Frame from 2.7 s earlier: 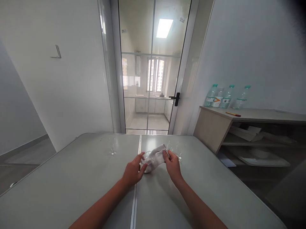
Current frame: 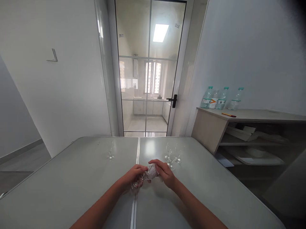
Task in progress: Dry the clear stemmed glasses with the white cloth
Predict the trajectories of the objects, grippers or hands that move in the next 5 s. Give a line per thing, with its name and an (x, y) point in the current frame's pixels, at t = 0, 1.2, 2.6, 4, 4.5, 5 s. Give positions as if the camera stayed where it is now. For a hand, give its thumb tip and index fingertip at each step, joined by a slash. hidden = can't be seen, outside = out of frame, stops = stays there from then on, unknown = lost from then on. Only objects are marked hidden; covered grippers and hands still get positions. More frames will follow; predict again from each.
white cloth: (153, 172) (156, 165) (156, 163) (154, 161) (155, 155) (150, 161)
clear stemmed glass: (145, 176) (150, 168) (151, 168) (147, 160) (146, 160) (146, 166)
left hand: (149, 166)/(150, 176) (151, 171)/(152, 169) (150, 172)/(149, 169) (145, 161)/(146, 165) (146, 161)/(146, 167) (145, 170)/(143, 176)
right hand: (155, 164)/(149, 163) (159, 158)/(156, 156) (159, 157)/(157, 159) (155, 161)/(154, 165) (153, 167)/(150, 166) (152, 173)/(144, 162)

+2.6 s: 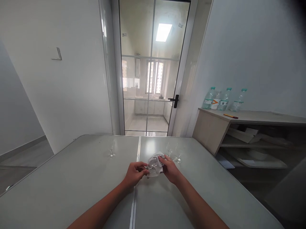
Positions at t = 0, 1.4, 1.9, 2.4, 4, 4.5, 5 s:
white cloth: (156, 163) (154, 160) (156, 155) (150, 160) (147, 177) (149, 168) (148, 172)
clear stemmed glass: (151, 167) (147, 160) (146, 160) (146, 165) hidden (145, 161) (143, 161)
left hand: (150, 171)/(149, 168) (145, 160)/(146, 164) (146, 160)/(146, 166) (145, 169)/(143, 174) unknown
right hand: (159, 156)/(157, 159) (155, 161)/(153, 164) (153, 166)/(150, 165) (152, 172)/(144, 161) (149, 169)/(148, 170) (148, 169)/(149, 170) (148, 171)/(149, 172)

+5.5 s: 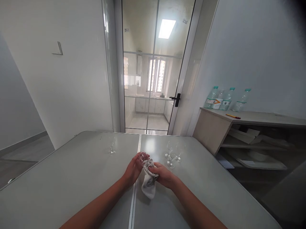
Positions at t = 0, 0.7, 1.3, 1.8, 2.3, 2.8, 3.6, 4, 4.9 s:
white cloth: (149, 181) (147, 176) (146, 172) (148, 169) (149, 168) (151, 170) (149, 173) (148, 174) (155, 185)
left hand: (139, 154)/(145, 154) (143, 156)/(144, 154) (142, 160)/(143, 154) (142, 160)/(142, 154) (142, 159)/(142, 154) (139, 158)/(140, 151) (146, 166)/(144, 155) (144, 163)/(141, 154) (142, 161)/(141, 153)
right hand: (148, 168)/(147, 169) (148, 168)/(148, 168) (148, 174)/(147, 171) (148, 171)/(150, 170) (148, 170)/(149, 171) (154, 157)/(153, 161) (149, 167)/(149, 166) (149, 167)/(150, 165) (147, 172)/(145, 167)

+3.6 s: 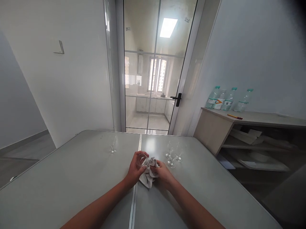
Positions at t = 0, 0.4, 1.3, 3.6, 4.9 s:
white cloth: (149, 172) (148, 173) (155, 185) hidden (147, 159)
clear stemmed glass: (143, 162) (142, 160) (144, 162) (181, 159) (181, 159)
clear stemmed glass: (113, 144) (113, 144) (113, 144) (112, 145) (139, 163)
left hand: (147, 166)/(144, 155) (145, 163)/(142, 153) (143, 160)/(142, 153) (117, 147)/(109, 143) (140, 168)/(139, 157)

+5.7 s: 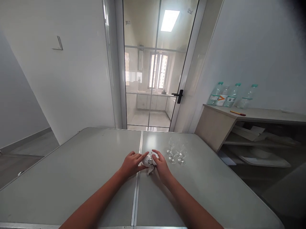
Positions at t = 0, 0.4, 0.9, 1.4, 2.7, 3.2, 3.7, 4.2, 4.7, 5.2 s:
white cloth: (150, 162) (147, 163) (154, 159) (154, 162) (154, 162) (155, 156) (160, 149) (152, 155) (155, 163) (152, 159)
clear stemmed glass: (145, 161) (144, 163) (147, 159) (148, 161) (148, 162) (148, 159) (142, 152) (142, 160) (147, 166) (144, 166)
left hand: (147, 165)/(148, 154) (147, 172)/(145, 159) (148, 164)/(148, 154) (147, 166)/(147, 157) (147, 168)/(147, 159) (146, 160)/(147, 160) (140, 153)/(141, 150) (142, 157)/(143, 158) (145, 164)/(148, 163) (145, 161)/(145, 163)
right hand: (152, 154)/(151, 152) (148, 167)/(145, 156) (155, 153)/(154, 148) (155, 152)/(152, 150) (154, 153)/(151, 154) (158, 154)/(157, 147) (165, 151)/(165, 151) (161, 156)/(156, 148) (161, 152)/(151, 152) (160, 153)/(152, 151)

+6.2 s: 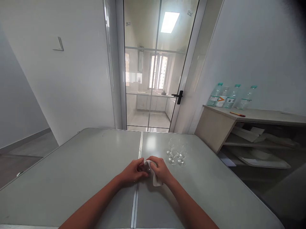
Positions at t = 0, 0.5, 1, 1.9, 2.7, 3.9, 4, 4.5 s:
white cloth: (153, 173) (150, 171) (156, 164) (142, 173) (143, 172) (157, 153) (158, 153) (151, 159)
clear stemmed glass: (145, 167) (146, 164) (144, 160) (142, 156) (140, 157) (137, 151) stops
left hand: (146, 174)/(141, 170) (144, 167)/(136, 162) (145, 160)/(142, 158) (142, 158)/(143, 150) (140, 158)/(141, 150) (134, 154)/(131, 144) (134, 154)/(131, 144) (137, 156)/(133, 146)
right hand: (150, 163)/(147, 166) (153, 154)/(150, 162) (159, 152)/(160, 160) (142, 167)/(140, 164) (144, 166)/(146, 169) (157, 156)/(159, 156) (159, 157)/(161, 152) (154, 162)/(153, 158)

